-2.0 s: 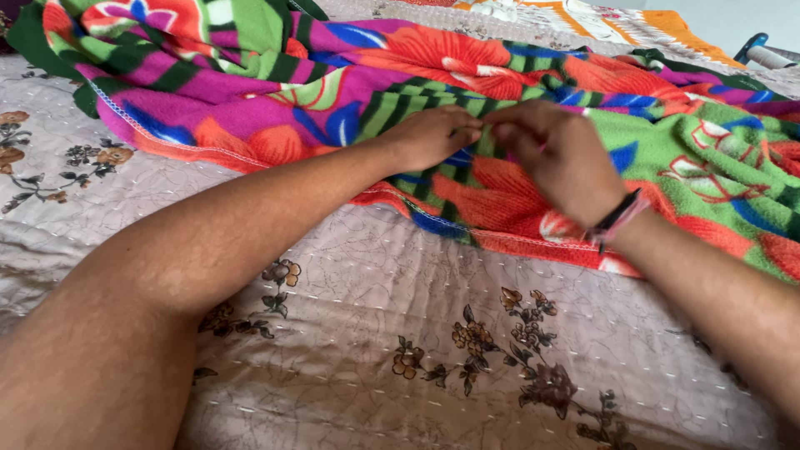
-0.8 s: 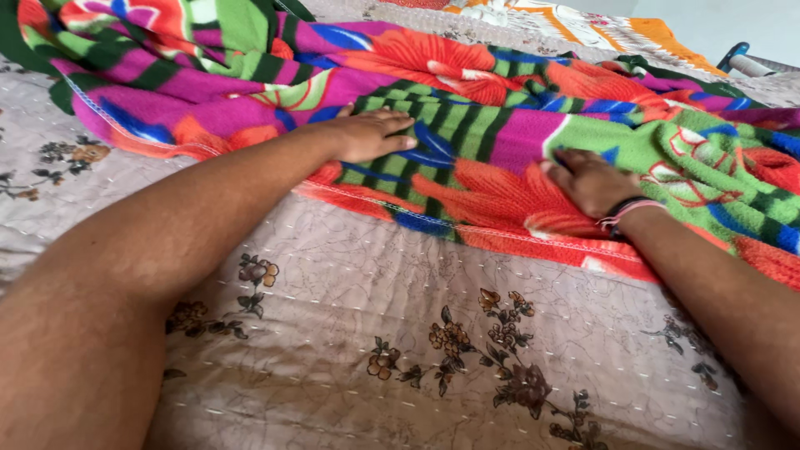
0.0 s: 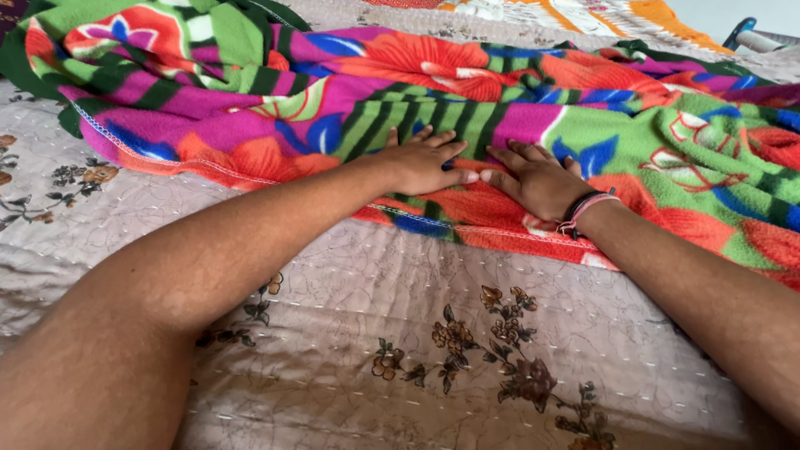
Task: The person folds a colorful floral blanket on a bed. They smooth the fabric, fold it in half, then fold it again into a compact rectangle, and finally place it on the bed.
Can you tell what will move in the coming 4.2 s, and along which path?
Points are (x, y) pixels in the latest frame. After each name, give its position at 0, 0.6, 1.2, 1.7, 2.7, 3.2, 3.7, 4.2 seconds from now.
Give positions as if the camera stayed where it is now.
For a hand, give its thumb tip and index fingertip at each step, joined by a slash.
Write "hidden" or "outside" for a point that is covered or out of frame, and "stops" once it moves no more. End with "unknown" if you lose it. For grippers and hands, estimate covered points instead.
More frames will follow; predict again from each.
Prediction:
left hand: (474, 184)/(462, 145) (472, 185)/(470, 148) (454, 173)/(456, 143) (438, 168)/(434, 128) (488, 166)/(504, 146) (435, 160)/(442, 142) stops
right hand: (488, 184)/(494, 154) (484, 184)/(485, 152) (487, 185)/(488, 155) (525, 172)/(532, 149) (515, 157)/(528, 133) (406, 343)/(351, 288) (439, 225)/(419, 189) (444, 223)/(437, 181)

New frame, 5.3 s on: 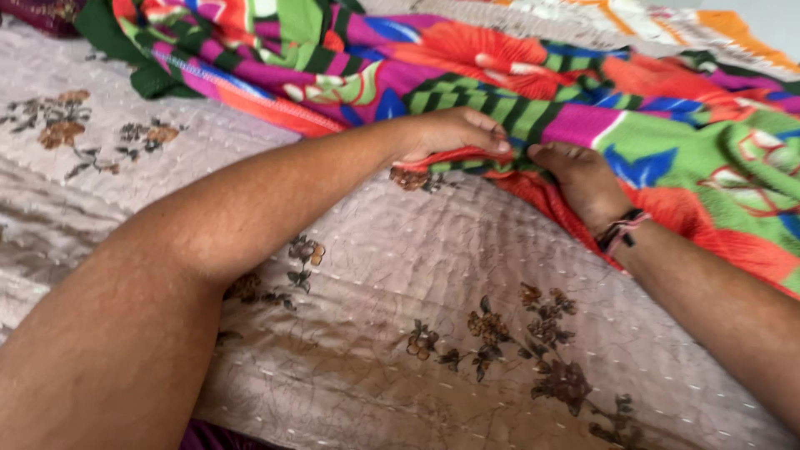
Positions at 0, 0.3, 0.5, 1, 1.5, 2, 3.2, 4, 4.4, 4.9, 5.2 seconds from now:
colorful floral fleece blanket: (495, 100) (491, 97) (493, 98) (496, 103) (522, 102) (512, 112) (506, 93) (531, 91) (529, 86) (540, 86) (543, 97)
left hand: (506, 147)/(508, 151) (497, 161)/(504, 165) (495, 166)/(507, 170) (510, 180)/(503, 180) (443, 137)/(448, 135) (429, 102)/(433, 100) (426, 106)/(429, 100) (427, 33)/(433, 32) outside (472, 52)/(464, 42) (530, 56)/(527, 68)
right hand: (539, 147)/(523, 157) (536, 158)/(521, 165) (535, 162)/(520, 169) (515, 176)/(523, 187) (661, 175)/(660, 172) (777, 130)/(798, 97) (588, 109)/(585, 92) (464, 105)/(470, 85) (456, 91)/(460, 67) (663, 85)/(664, 86) (517, 71)/(523, 10)

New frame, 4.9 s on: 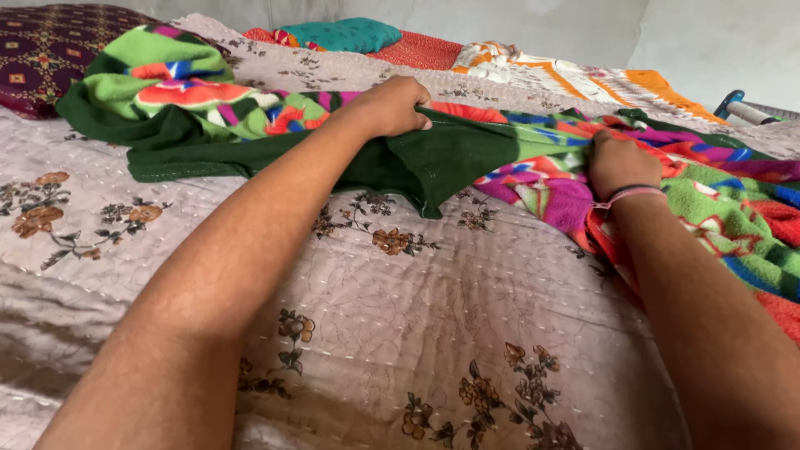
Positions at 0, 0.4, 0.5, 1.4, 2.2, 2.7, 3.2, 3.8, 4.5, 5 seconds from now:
left hand: (431, 123)/(424, 114) (482, 126)/(480, 135) (482, 129)/(487, 139) (478, 176)/(479, 182) (468, 177)/(468, 183) (476, 174)/(469, 175) (478, 157)/(477, 157) (478, 164)/(478, 160) (475, 137)/(481, 130) (475, 176)/(481, 166)
right hand: (597, 144)/(598, 144) (470, 142)/(470, 94) (458, 159)/(466, 116) (480, 166)/(487, 162) (479, 159)/(475, 169) (487, 148)/(487, 156) (485, 161)/(487, 153) (485, 161)/(482, 158) (544, 108)/(570, 83) (466, 152)/(471, 141)

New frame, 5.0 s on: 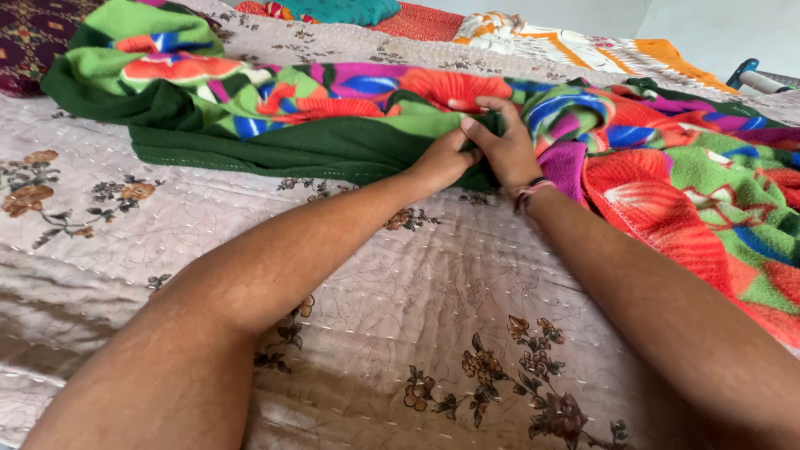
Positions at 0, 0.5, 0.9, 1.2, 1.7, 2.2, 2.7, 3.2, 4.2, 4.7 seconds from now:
colorful floral fleece blanket: (506, 122) (508, 130) (508, 134) (508, 126) (514, 134) (511, 131) (512, 133) (510, 133) (520, 133) (512, 139)
left hand: (478, 156)/(485, 146) (444, 165)/(445, 162) (450, 142)/(456, 147) (482, 157)/(478, 155) (440, 147)/(451, 142) (482, 132)/(491, 128) (444, 79)/(441, 74) (489, 86)/(489, 84) (497, 147)/(510, 131) (394, 117)/(406, 106)
right hand: (470, 131)/(475, 119) (448, 147)/(452, 139) (512, 108)/(524, 91) (466, 145)/(465, 118) (495, 128)/(506, 109) (474, 124)/(486, 99) (517, 97)/(525, 89) (493, 104)/(495, 76) (544, 98)/(561, 87) (517, 145)/(525, 129)

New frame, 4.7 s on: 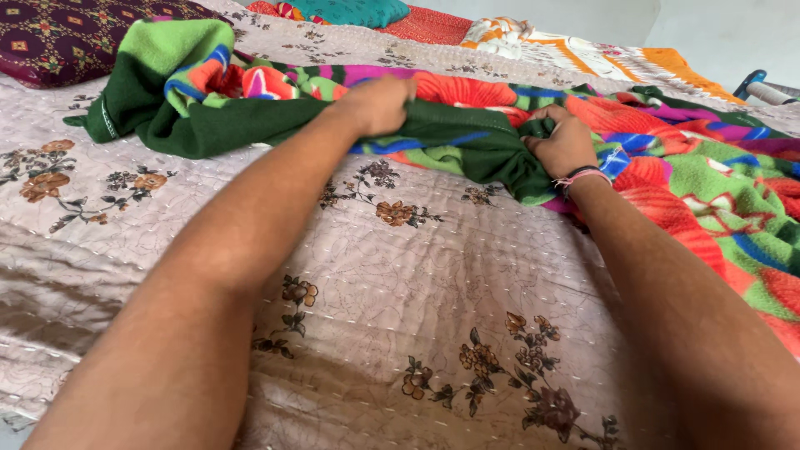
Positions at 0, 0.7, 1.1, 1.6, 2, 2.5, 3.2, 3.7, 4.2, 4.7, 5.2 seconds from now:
left hand: (401, 110)/(413, 99) (426, 91)/(420, 77) (480, 104)/(467, 94) (466, 124)/(471, 123) (437, 160)/(455, 159) (438, 154)/(456, 144) (413, 114)/(404, 116) (450, 125)/(452, 125) (430, 105)/(426, 109) (471, 86)/(464, 79) (444, 77)/(440, 63)
right hand: (523, 141)/(533, 125) (526, 95)/(541, 80) (523, 80)/(535, 63) (466, 131)/(477, 89) (436, 165)/(440, 124) (441, 170)/(448, 124) (497, 117)/(510, 90) (446, 140)/(459, 91) (514, 110)/(524, 88) (461, 121)/(467, 79) (503, 93)/(526, 64)

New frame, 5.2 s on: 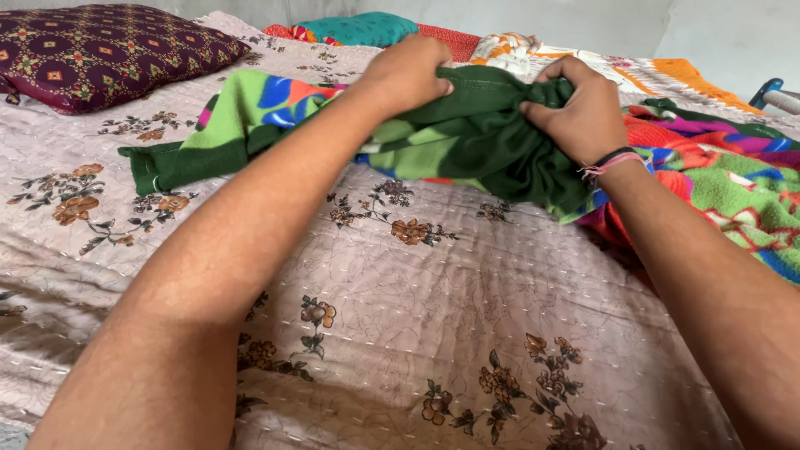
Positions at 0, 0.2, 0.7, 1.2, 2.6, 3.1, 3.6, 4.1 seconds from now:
colorful floral fleece blanket: (544, 150) (550, 153) (550, 152) (554, 153) (557, 160) (563, 167) (574, 168) (580, 159)
left hand: (457, 95)/(453, 82) (480, 99)/(485, 91) (427, 99)/(434, 91) (485, 109)/(488, 108) (477, 124)/(494, 117) (385, 64)/(408, 62) (310, 55)/(307, 41) (445, 139)/(449, 122)
right hand: (517, 110)/(540, 81) (486, 134)/(505, 46) (521, 134)/(528, 99) (477, 163)/(478, 85) (485, 160)/(502, 138) (500, 144)/(505, 107) (507, 160)/(507, 130) (500, 163)/(508, 137)

